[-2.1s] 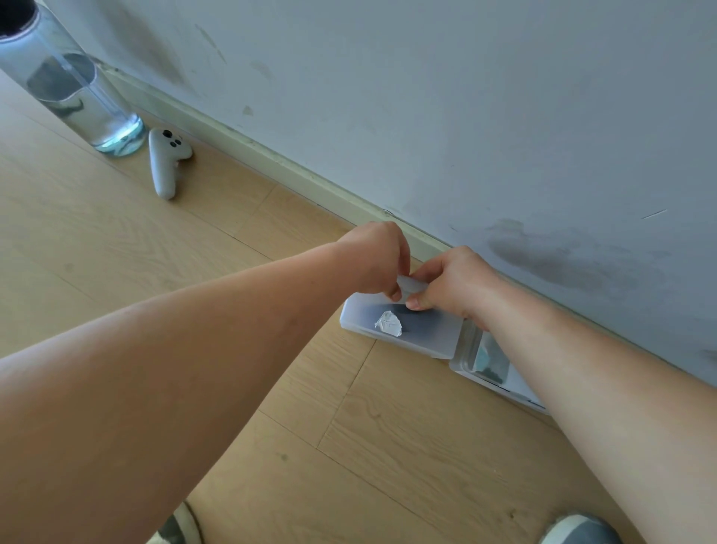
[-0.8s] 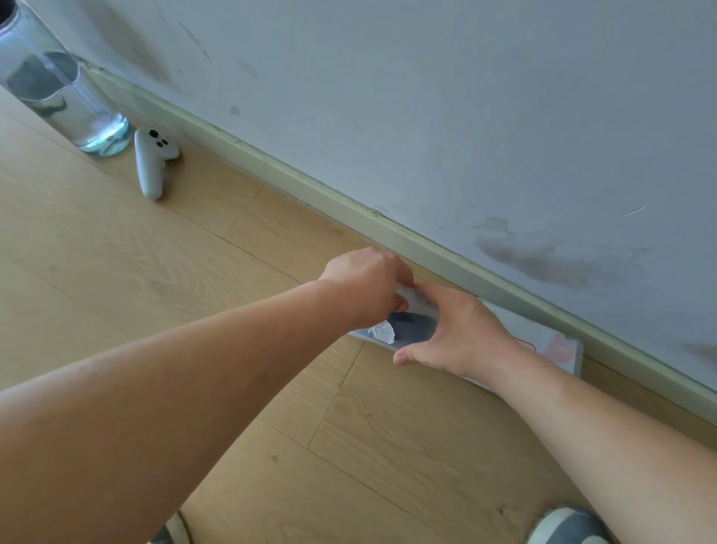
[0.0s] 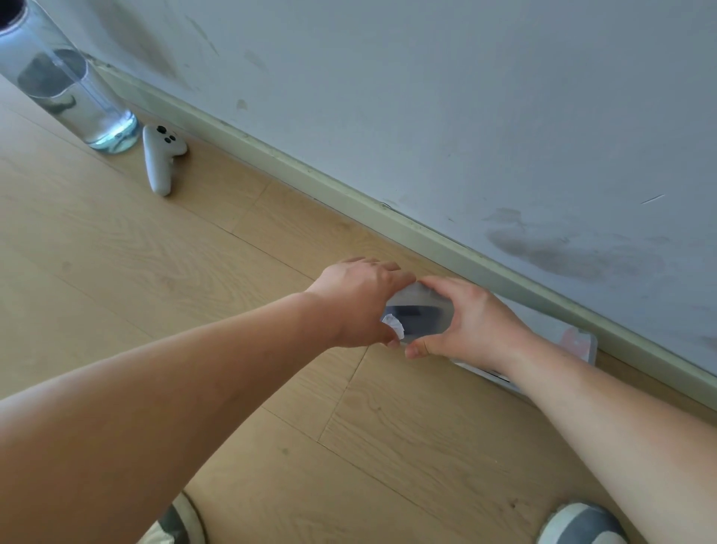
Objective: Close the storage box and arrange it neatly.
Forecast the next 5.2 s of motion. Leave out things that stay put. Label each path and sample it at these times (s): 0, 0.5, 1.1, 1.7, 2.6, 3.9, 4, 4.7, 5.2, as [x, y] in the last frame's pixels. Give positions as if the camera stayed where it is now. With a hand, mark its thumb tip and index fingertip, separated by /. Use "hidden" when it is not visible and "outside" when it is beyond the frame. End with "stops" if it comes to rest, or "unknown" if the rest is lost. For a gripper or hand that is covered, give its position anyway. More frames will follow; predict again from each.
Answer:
translucent storage box with dark contents: [406, 312] [411, 320] [413, 275] [417, 270] [419, 264] stops
left hand: [404, 338]/[415, 283] [400, 341]/[413, 280] [373, 312]/[382, 301] [381, 308]/[391, 268] [380, 292]/[394, 253] [394, 289]/[401, 260] [400, 295]/[402, 262] [389, 291]/[404, 264] [390, 293]/[406, 267]
right hand: [403, 355]/[408, 286] [399, 317]/[410, 291] [393, 325]/[419, 293] [398, 311]/[418, 245] [411, 316]/[421, 257] [416, 303]/[421, 258] [417, 300]/[421, 258] [418, 314]/[427, 278] [414, 315]/[423, 279]

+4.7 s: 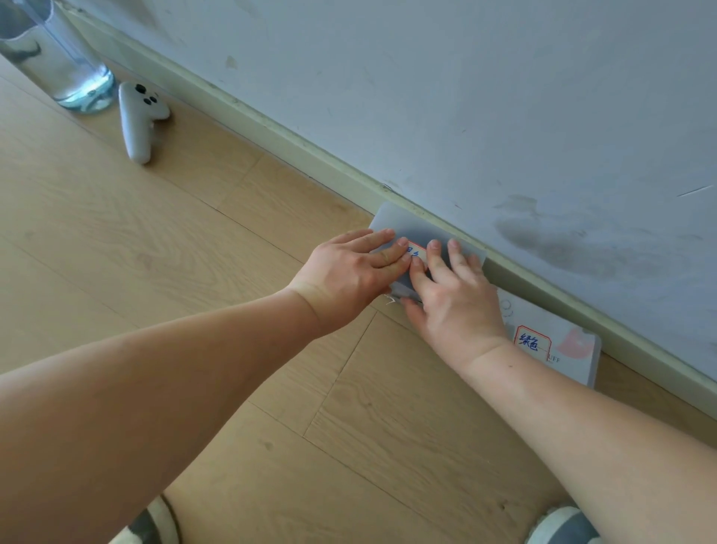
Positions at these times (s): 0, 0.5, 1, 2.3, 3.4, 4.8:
translucent storage box with dark contents: [422, 252] [422, 251] [422, 251] [414, 254] [368, 273] [380, 284]
left hand: [386, 281]/[404, 253] [387, 283]/[406, 255] [380, 285]/[410, 253] [394, 323]/[408, 291] [364, 285]/[376, 270] [385, 277]/[406, 278]
right hand: [415, 306]/[427, 268] [411, 307]/[423, 269] [406, 287]/[423, 262] [409, 311]/[420, 264] [384, 289]/[396, 249] [389, 287]/[386, 268]

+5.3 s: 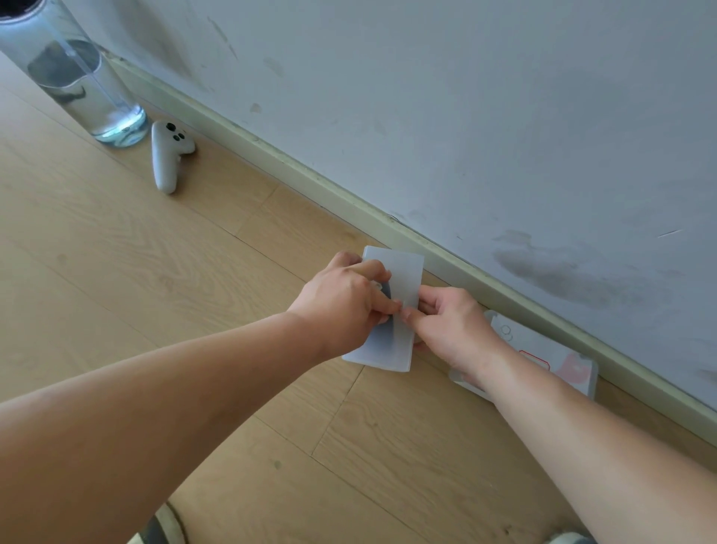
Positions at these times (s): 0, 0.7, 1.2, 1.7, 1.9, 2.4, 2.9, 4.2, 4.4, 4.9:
translucent storage box with dark contents: [387, 308] [384, 308] [382, 310] [383, 308] [384, 308] [384, 309] [380, 290] [416, 282] stops
white storage box with pink pattern: [529, 363] [529, 363] [529, 363] [529, 363] [529, 363] [529, 363] [529, 363] [542, 364] [541, 367] [550, 375]
left hand: [386, 309]/[403, 308] [379, 306]/[392, 284] [383, 306]/[384, 287] [385, 305]/[386, 283] [384, 303]/[385, 284] [386, 304]/[381, 287] [377, 314]/[361, 296] [507, 387]/[510, 374] [502, 396]/[516, 366] [535, 377]/[553, 341]
right hand: [396, 305]/[386, 301] [407, 303]/[395, 297] [403, 300]/[386, 297] [409, 304]/[391, 297] [407, 305]/[400, 292] [404, 300]/[403, 292] [383, 313]/[348, 300] [523, 409]/[533, 351] [519, 404]/[541, 335] [541, 404]/[536, 349]

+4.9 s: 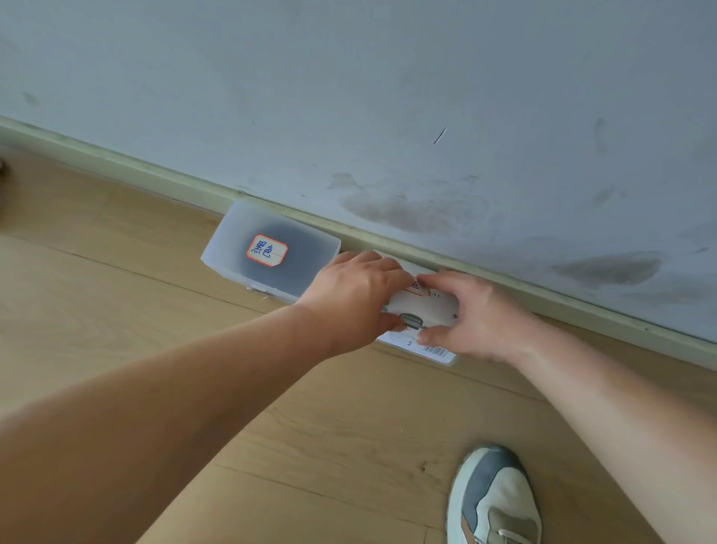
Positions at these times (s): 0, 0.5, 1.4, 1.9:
white storage box with pink pattern: [412, 311] [418, 322] [402, 331] [401, 294]
left hand: [405, 317]/[416, 277] [410, 316]/[405, 276] [404, 374]/[403, 338] [369, 328]/[375, 318]
right hand: [415, 341]/[407, 289] [430, 338]/[434, 281] [411, 375]/[401, 317] [401, 342]/[415, 287]

